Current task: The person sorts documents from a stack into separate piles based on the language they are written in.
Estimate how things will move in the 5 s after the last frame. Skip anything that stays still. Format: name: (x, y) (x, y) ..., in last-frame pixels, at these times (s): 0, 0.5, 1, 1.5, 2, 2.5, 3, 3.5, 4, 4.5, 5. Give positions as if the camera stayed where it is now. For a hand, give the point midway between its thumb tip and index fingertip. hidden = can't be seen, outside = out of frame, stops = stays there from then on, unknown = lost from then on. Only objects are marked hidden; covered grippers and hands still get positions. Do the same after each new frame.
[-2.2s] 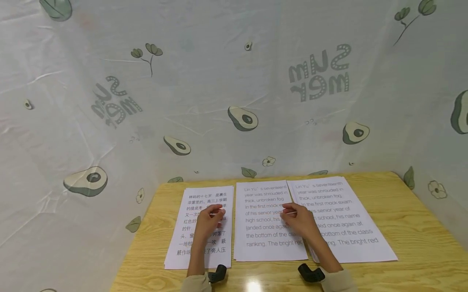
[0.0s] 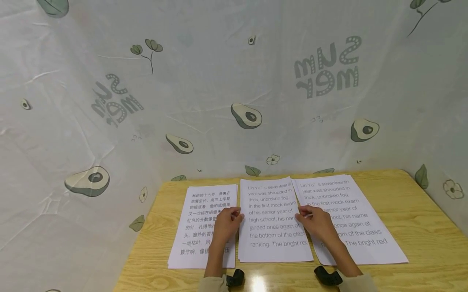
white sheet with English text: (271, 217) (271, 216) (271, 215) (271, 213) (270, 210) (280, 214) (299, 213) (323, 215) (339, 217) (344, 217) (344, 217)
left hand: (247, 212) (251, 210) (250, 212) (247, 211) (244, 209) (253, 212) (271, 212) (294, 211) (309, 211) (315, 212) (305, 209)
right hand: (301, 212) (298, 211) (300, 212) (301, 210) (302, 209) (311, 206) (332, 207) (358, 207) (374, 207) (378, 210) (388, 210)

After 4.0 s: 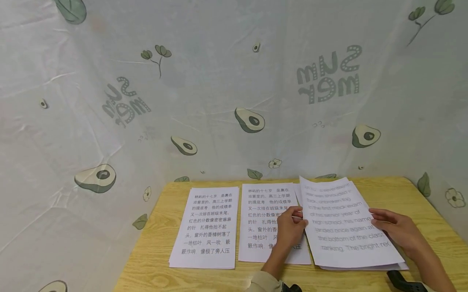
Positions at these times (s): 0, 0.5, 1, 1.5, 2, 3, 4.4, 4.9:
white sheet with Chinese text: (272, 221) (272, 221) (272, 221) (272, 221) (272, 221) (269, 215) (269, 210) (269, 208)
left hand: (310, 215) (315, 217) (305, 213) (275, 213) (254, 210) (247, 213) stops
right hand: (376, 213) (379, 217) (389, 217) (350, 216) (317, 212) (305, 216) (304, 211) (304, 211)

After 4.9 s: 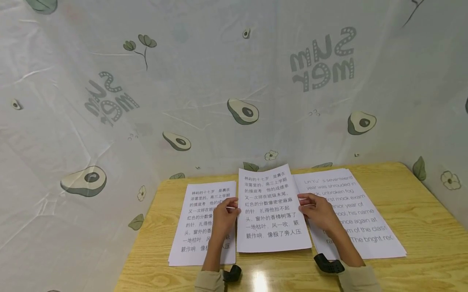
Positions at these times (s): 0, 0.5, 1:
white sheet with Chinese text: (269, 208) (261, 210) (240, 213)
left hand: (244, 205) (235, 207) (215, 208)
right hand: (302, 202) (294, 206) (272, 208)

